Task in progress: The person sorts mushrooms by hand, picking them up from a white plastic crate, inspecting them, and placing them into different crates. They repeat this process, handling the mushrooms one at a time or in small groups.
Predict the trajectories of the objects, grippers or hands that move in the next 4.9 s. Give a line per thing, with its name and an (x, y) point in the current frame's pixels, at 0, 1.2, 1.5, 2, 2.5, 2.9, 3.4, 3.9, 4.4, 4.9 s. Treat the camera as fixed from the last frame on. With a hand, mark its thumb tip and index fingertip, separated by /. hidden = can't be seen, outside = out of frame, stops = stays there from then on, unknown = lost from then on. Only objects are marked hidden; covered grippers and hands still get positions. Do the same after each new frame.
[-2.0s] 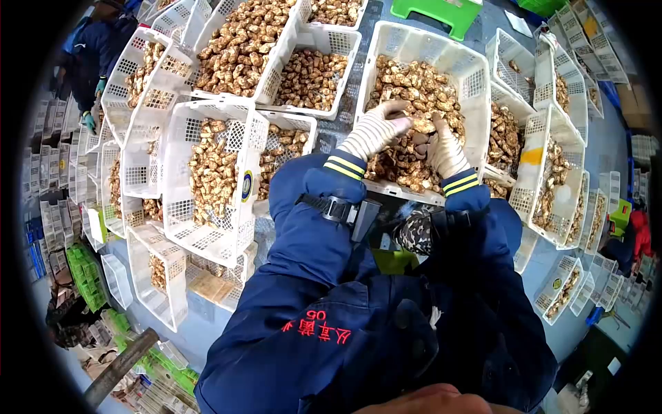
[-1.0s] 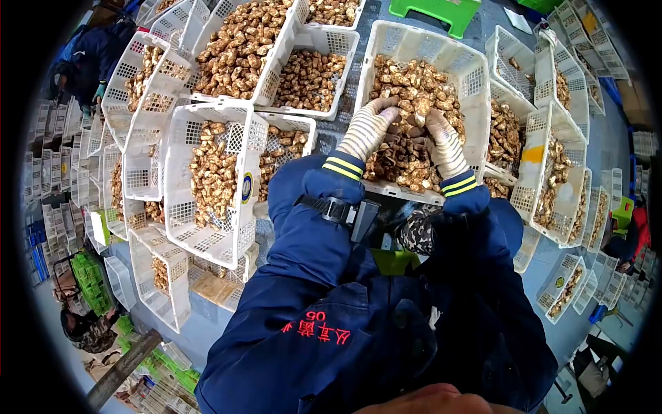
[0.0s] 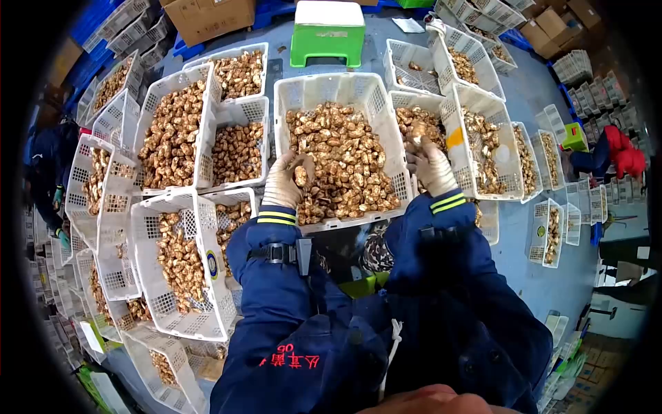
long pale mushroom: (300, 176) (311, 193) (294, 177) (266, 167) stops
left hand: (289, 151)/(296, 151) (304, 165)/(309, 165) (281, 148)/(288, 145) (251, 143)/(255, 138) stops
right hand: (426, 137)/(410, 141) (354, 183)/(359, 171) (355, 162)/(350, 155) (352, 187)/(361, 177) (349, 176)/(348, 170) (345, 177)/(349, 169) (342, 163)/(342, 163) (341, 212)/(343, 200) (340, 216)/(325, 209) (332, 181)/(329, 174)

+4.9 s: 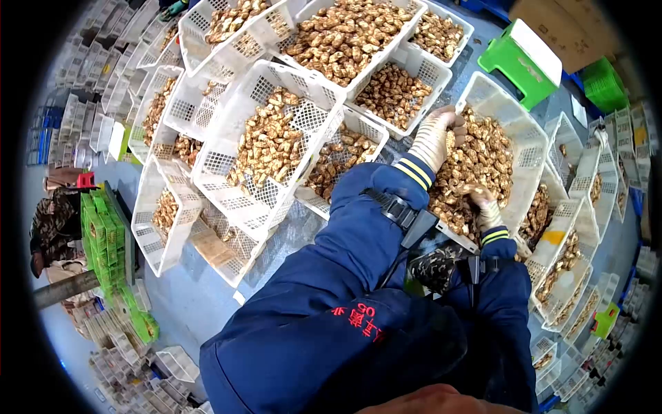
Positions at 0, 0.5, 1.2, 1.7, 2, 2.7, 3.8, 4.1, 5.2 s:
long pale mushroom: (450, 141) (415, 122) (418, 120) (420, 121) (425, 123) (428, 125) (430, 125) stops
small tan mushroom: (468, 189) (444, 95) hidden hidden hidden hidden hidden hidden hidden
left hand: (452, 113)/(455, 108) (406, 98)/(403, 90) (410, 96)/(406, 87) (415, 96)/(413, 88) (421, 97)/(419, 90) (423, 98)/(422, 91) (427, 98)/(427, 92) (428, 99)/(428, 92) (433, 100)/(431, 93)
right hand: (472, 193)/(470, 184) (473, 105)/(475, 97) (451, 190)/(448, 183) (460, 190)/(461, 177) (447, 217)/(442, 212) (476, 201)/(468, 190) (481, 177)/(466, 168) (453, 177)/(450, 172) (443, 182)/(447, 172)

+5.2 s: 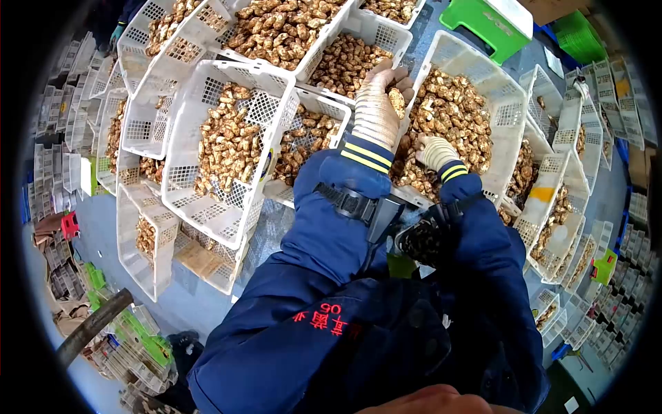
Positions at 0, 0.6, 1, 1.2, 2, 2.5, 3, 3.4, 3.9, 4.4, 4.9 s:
long pale mushroom: (397, 101) (396, 101) (397, 101) (398, 101) (425, 145) (440, 173) (438, 225) (434, 231) (431, 221) (430, 209) (428, 196)
plump brown mushroom: hidden hidden hidden hidden hidden (448, 150) (446, 205) (447, 216) (450, 206) (442, 192) (433, 177)
handful of small brown mushrooms: hidden hidden hidden (417, 140) (465, 125) (490, 193) (490, 222) (482, 227) (481, 226) (450, 194) hidden
left hand: (390, 72)/(388, 63) (389, 72)/(388, 63) (391, 72)/(390, 63) (390, 72)/(388, 63) (415, 75)/(432, 78) (441, 124)/(461, 135) (446, 186)/(460, 189) (453, 202)/(463, 203) (447, 194)/(451, 189) (452, 200)/(447, 183) (415, 154)/(419, 143)
right hand: (417, 154)/(420, 142) (419, 142)/(419, 137) (410, 142)/(411, 135) (431, 140)/(421, 136) (460, 121)/(458, 101) (529, 177)/(498, 152) (518, 214)/(504, 200) (510, 213)/(499, 200) (505, 215)/(493, 202) (468, 193)/(447, 182) (454, 110)/(442, 103)

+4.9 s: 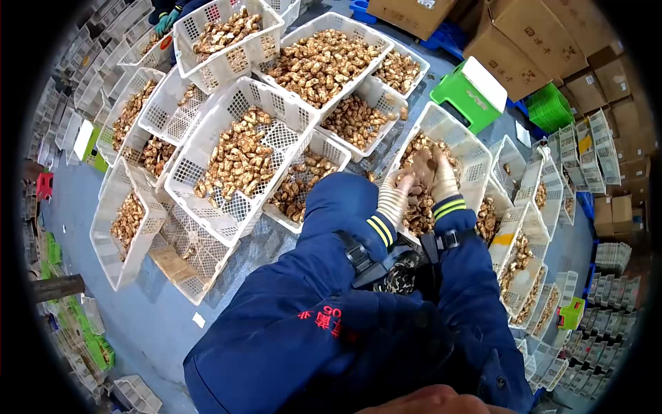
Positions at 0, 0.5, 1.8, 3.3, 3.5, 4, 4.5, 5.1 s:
long pale mushroom: (413, 211) (413, 200) (434, 212) (434, 217) (449, 217) hidden hidden hidden
plump brown mushroom: (418, 197) (412, 183) (421, 207) hidden (422, 211) (431, 213) (445, 223) (447, 223)
left hand: (409, 174)/(410, 171) (394, 169)/(416, 169) (417, 181)/(438, 190) (437, 203)/(441, 203) (424, 187)/(437, 195) (439, 220)/(445, 199) (443, 237)/(453, 214) (440, 221)/(438, 199)
right hand: (437, 149)/(427, 149) (422, 212)/(416, 210) (451, 214)/(439, 201) (450, 219)/(436, 212) (467, 220)/(448, 218) (530, 283)/(524, 275) (447, 228)/(434, 222) (444, 231)/(455, 224)

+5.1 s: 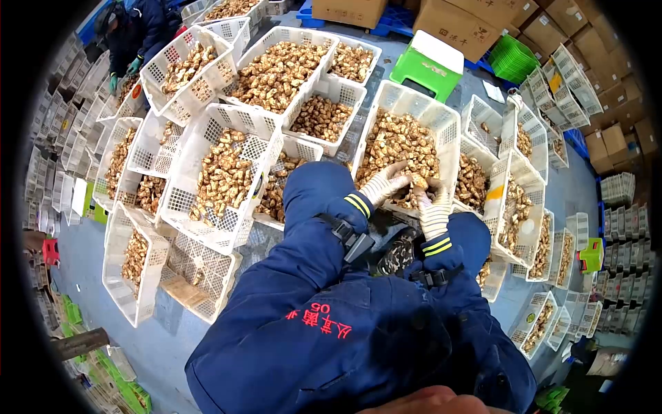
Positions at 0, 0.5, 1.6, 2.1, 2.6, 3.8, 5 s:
left hand: (409, 180)/(405, 162) (406, 183)/(403, 164) (393, 166)/(392, 160) (293, 79)/(294, 82) (360, 127)/(357, 125) (356, 109)/(351, 105) (355, 110)/(352, 107)
right hand: (417, 188)/(427, 180) (412, 190)/(421, 182) (422, 189)/(417, 185) (419, 191)/(417, 185) (415, 164)/(416, 160) (401, 198)/(398, 195) (406, 191)/(408, 191)

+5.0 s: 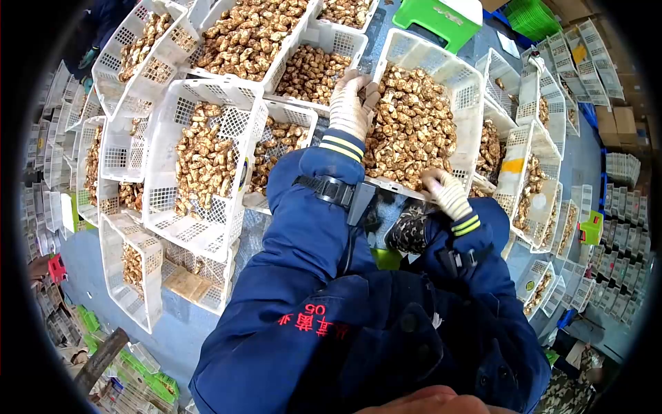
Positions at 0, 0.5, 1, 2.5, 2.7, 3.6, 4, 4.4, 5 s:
handful of plump brown mushrooms: hidden hidden hidden hidden hidden (388, 91) (349, 64) (353, 71) (357, 73)
left hand: (362, 79)/(357, 71) (365, 78)/(358, 71) (368, 77)/(363, 71) (374, 78)/(371, 72) (375, 80)/(371, 74) (382, 74)/(391, 79) (335, 48)/(350, 46) (343, 55)/(353, 54) (348, 58)/(356, 56)
right hand: (425, 180)/(425, 176) (418, 142)/(419, 126) (412, 127)/(415, 116) (403, 119)/(408, 105) (402, 124)/(408, 111) (436, 97)/(429, 96) (392, 120)/(396, 103) (425, 117)/(426, 109) (419, 109)/(417, 105)

